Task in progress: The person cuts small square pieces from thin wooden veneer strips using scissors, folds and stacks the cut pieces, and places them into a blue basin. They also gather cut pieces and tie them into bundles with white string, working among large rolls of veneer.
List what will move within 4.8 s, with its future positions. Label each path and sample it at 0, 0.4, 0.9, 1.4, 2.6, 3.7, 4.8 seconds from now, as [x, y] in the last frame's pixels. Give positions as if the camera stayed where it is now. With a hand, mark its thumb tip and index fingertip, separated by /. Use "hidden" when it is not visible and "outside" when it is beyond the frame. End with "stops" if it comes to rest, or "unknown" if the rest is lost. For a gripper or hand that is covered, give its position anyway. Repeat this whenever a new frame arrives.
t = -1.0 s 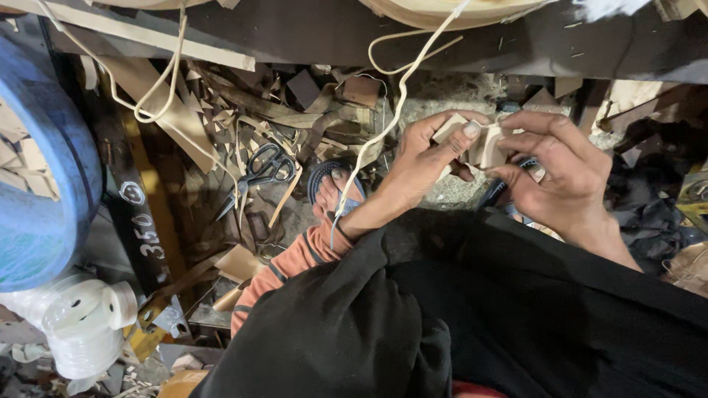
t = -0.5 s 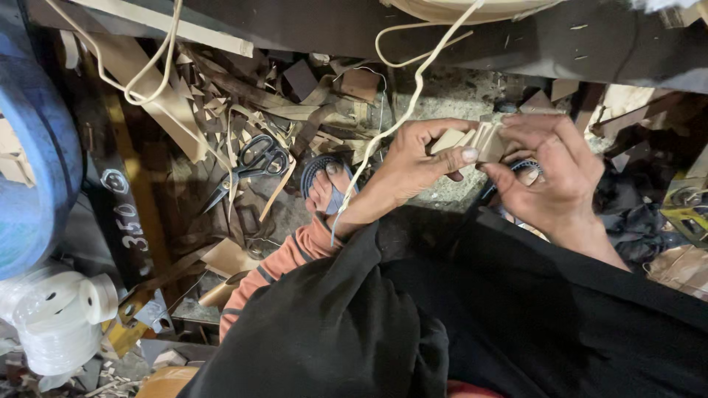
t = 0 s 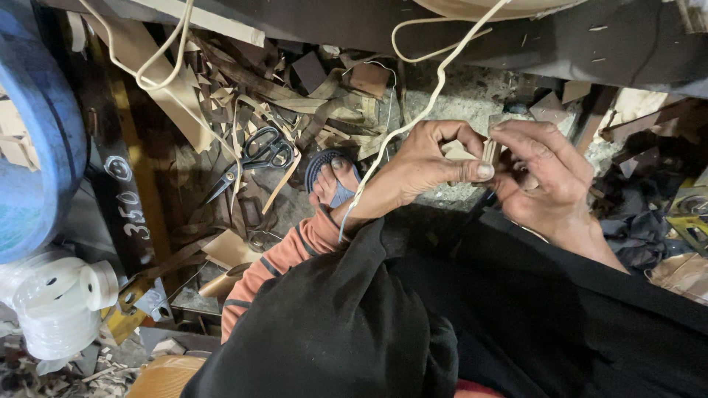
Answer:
stack of small tan squares: [489, 153] [488, 152] [492, 150] [488, 147] [499, 148] [498, 159] outside
handful of small tan square pieces: [456, 151] [456, 151] [456, 167] [451, 166] [445, 147] [448, 149] [483, 152]
left hand: [489, 175]/[476, 162] [491, 172]/[478, 158] [471, 143]/[488, 116] [474, 134]/[478, 128] [490, 166]/[473, 151] [485, 172]/[476, 159] [477, 170]/[466, 158]
right hand: [480, 161]/[496, 133] [472, 167]/[492, 132] [477, 161]/[510, 126] [478, 161]/[501, 120] [484, 165]/[509, 127] [491, 173]/[510, 130] [674, 122]/outside

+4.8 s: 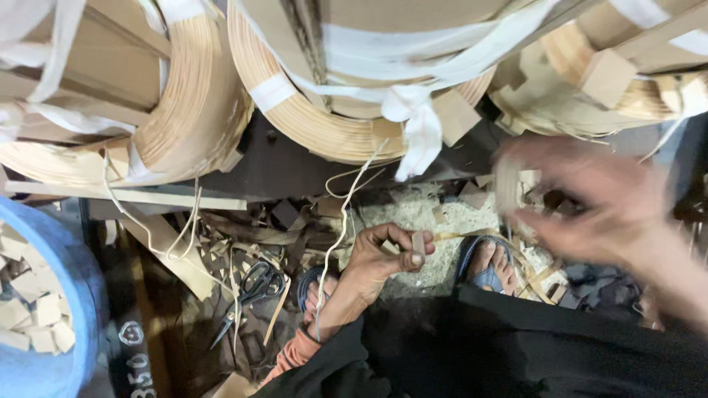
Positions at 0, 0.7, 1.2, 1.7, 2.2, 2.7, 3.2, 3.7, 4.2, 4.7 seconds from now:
handful of small tan square pieces: [418, 243] [426, 255] [419, 252] [379, 258] [371, 240] [370, 253] [389, 259] [398, 252] [407, 249] [400, 249]
left hand: [418, 258]/[409, 251] [427, 268]/[418, 264] [418, 267]/[408, 261] [352, 226]/[396, 217] [354, 228]/[371, 212] [358, 247]/[351, 212] [391, 259]/[385, 261] [390, 251]/[392, 234] [404, 251]/[402, 235] [396, 246]/[392, 227]
right hand: [500, 201]/[497, 145] [540, 117]/[540, 64] [497, 242]/[486, 197] [404, 260]/[400, 253] [379, 260]/[383, 235] [370, 261]/[377, 237] [394, 277]/[393, 254] [478, 178]/[490, 166] [466, 209]/[473, 204] [400, 266]/[407, 256]

